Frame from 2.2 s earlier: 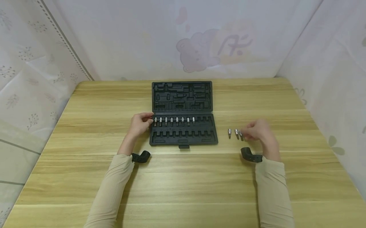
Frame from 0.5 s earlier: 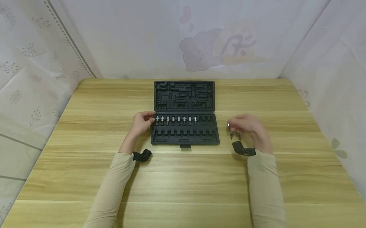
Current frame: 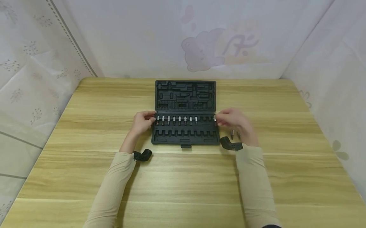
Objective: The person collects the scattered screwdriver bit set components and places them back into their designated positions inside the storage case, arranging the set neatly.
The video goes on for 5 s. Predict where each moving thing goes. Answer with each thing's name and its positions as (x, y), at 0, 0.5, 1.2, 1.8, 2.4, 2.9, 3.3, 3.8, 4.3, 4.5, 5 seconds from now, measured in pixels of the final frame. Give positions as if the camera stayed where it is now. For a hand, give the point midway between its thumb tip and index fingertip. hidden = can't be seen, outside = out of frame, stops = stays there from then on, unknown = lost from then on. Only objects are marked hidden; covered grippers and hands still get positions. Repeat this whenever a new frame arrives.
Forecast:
silver screwdriver bit socket: (216, 120) (203, 120) stops
right hand: (223, 118) (211, 117) stops

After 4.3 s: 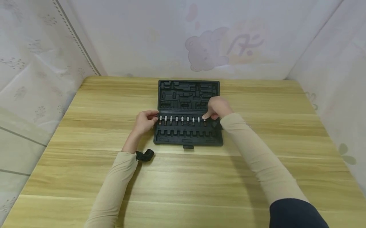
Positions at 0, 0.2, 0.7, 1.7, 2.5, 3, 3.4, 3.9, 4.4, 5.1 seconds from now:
right hand: (214, 118) (214, 118) (214, 118) (209, 114) (228, 118) (239, 123) (246, 126) (253, 134) stops

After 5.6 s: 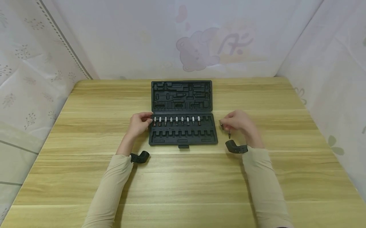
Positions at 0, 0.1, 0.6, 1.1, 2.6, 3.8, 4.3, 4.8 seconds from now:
silver screwdriver bit socket: (222, 125) (218, 124) (206, 120) stops
right hand: (230, 125) (226, 123) (214, 119) (212, 119) (214, 118) (218, 117) (233, 123) (241, 132)

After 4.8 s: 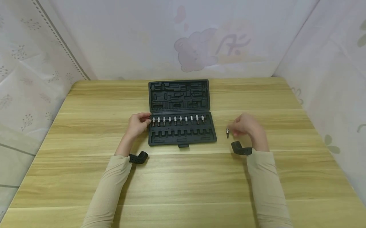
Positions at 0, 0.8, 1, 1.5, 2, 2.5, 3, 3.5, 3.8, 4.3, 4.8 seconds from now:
silver screwdriver bit socket: (228, 133) (229, 134) (229, 133) (220, 124) (210, 120) stops
right hand: (238, 131) (236, 133) (237, 133) (229, 124) (217, 118) (215, 116) stops

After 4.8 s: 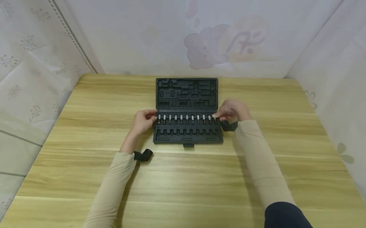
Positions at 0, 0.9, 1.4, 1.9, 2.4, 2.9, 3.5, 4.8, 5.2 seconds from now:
black hinged storage case: (188, 111) (188, 111) (188, 111) (187, 111) (187, 111) (187, 111) (188, 112) (188, 124) (188, 125)
left hand: (162, 114) (162, 114) (160, 107) (161, 93) (162, 92) (162, 93) (160, 94) (157, 112) (159, 119)
right hand: (221, 118) (224, 118) (223, 114) (222, 95) (223, 92) (224, 92) (226, 95) (234, 113) (232, 120)

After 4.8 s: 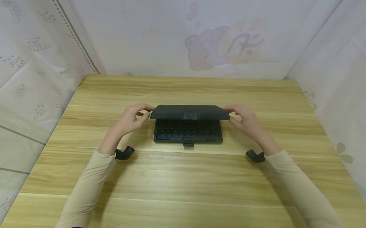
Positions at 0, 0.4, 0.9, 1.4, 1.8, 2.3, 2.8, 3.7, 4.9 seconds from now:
left hand: (158, 112) (160, 119) (162, 126) (163, 131) (167, 132) (185, 137) (188, 139) stops
right hand: (233, 113) (232, 120) (231, 128) (228, 131) (227, 131) (227, 133) (214, 135) (197, 136) (197, 136)

